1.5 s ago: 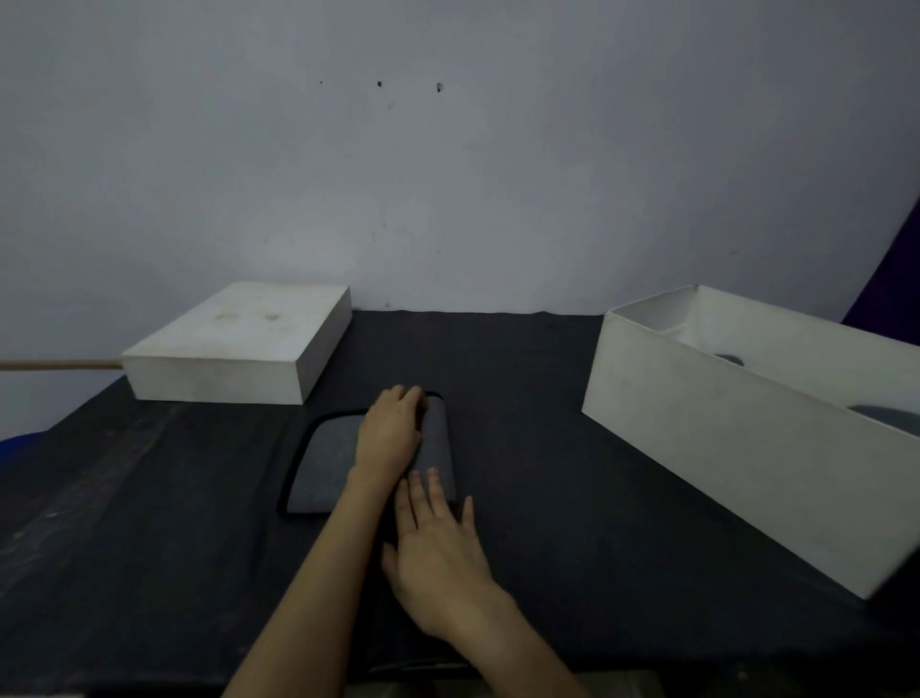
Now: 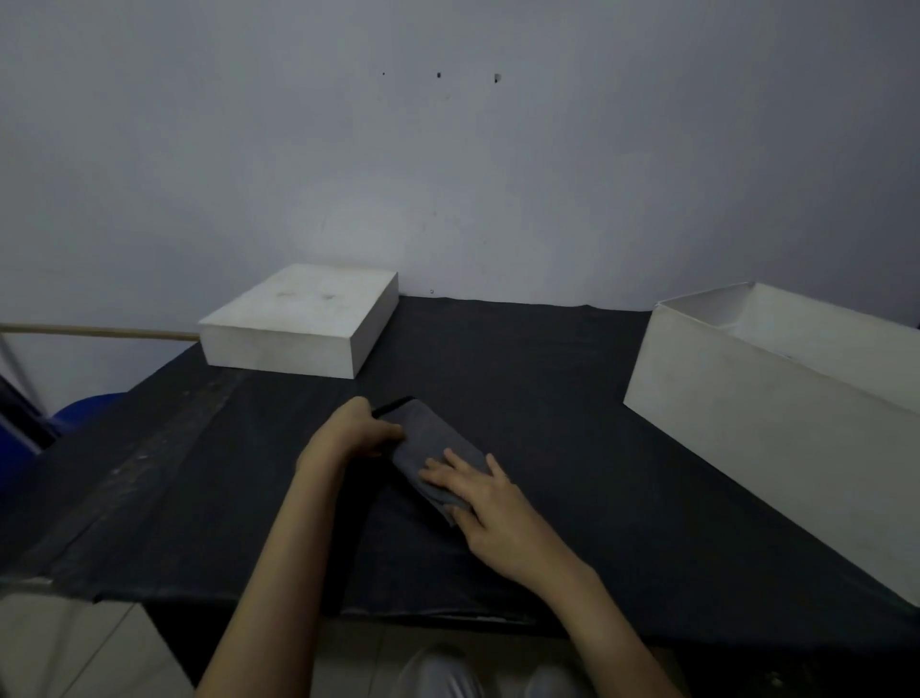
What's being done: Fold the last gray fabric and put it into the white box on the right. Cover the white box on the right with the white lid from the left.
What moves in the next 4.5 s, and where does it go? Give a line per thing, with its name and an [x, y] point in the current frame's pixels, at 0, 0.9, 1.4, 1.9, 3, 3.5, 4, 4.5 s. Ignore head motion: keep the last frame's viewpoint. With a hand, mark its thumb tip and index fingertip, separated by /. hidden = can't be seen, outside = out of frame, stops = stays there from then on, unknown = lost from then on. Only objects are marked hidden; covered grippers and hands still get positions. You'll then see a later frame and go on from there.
gray fabric with black trim: [428, 453] [432, 462] [479, 427] [620, 414] [784, 426] [803, 406] hidden hidden
left hand: [401, 434]/[383, 435] [392, 437]/[351, 406] [450, 376]/[446, 377] [565, 385]/[568, 402] [717, 400]/[712, 390] [740, 354]/[768, 370] [741, 304]/[764, 319] [443, 273]/[452, 280]
right hand: [449, 497]/[411, 460] [439, 449]/[471, 439] [510, 422]/[490, 416] [656, 404]/[633, 402] [817, 453]/[824, 457] [846, 405]/[811, 404] [824, 326]/[781, 349] [493, 294]/[481, 310]

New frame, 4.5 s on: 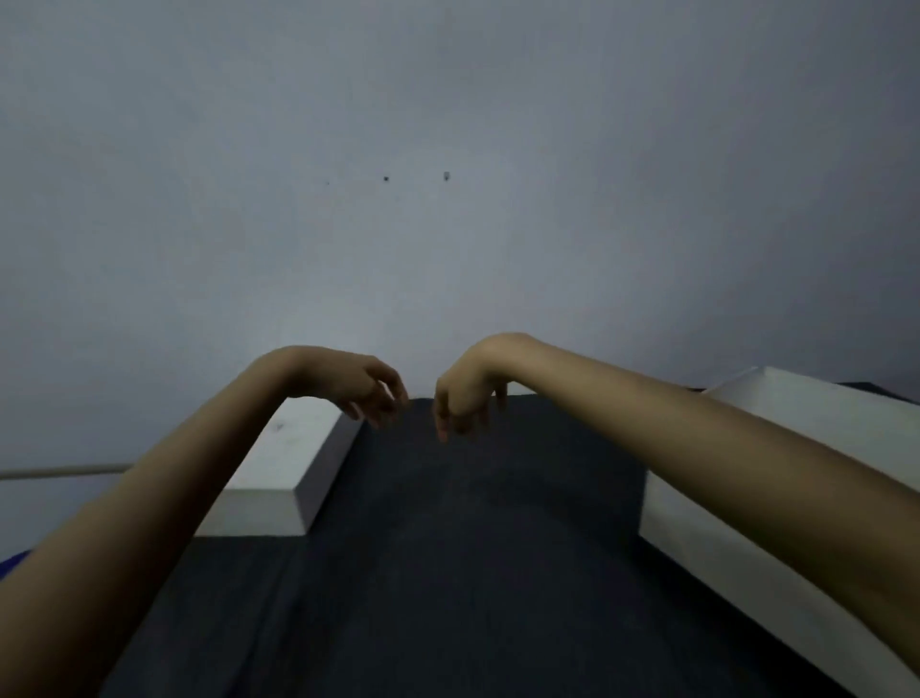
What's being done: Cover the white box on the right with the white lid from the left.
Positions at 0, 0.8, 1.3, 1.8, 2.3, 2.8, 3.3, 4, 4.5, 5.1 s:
white box lid: [285, 463] [339, 455] [352, 467] [359, 476] [469, 338] outside outside outside [914, 468] [891, 448]
deep white box: [791, 533] [791, 533] [791, 533] [791, 533] [791, 533] [791, 533] [791, 533] [791, 533] [871, 604] [853, 570]
left hand: [393, 405]/[406, 410] [300, 417]/[276, 432] [264, 419]/[223, 440] [267, 429]/[287, 462] [349, 273]/[375, 297] [709, 294]/[726, 299] [737, 340]/[774, 337] [720, 372]/[748, 354] [708, 407]/[712, 384] [713, 411]/[697, 385]
right hand: [455, 424]/[446, 439] [437, 415]/[449, 408] [436, 433]/[463, 445] [467, 435]/[444, 447] [618, 309]/[602, 317] outside outside outside outside outside

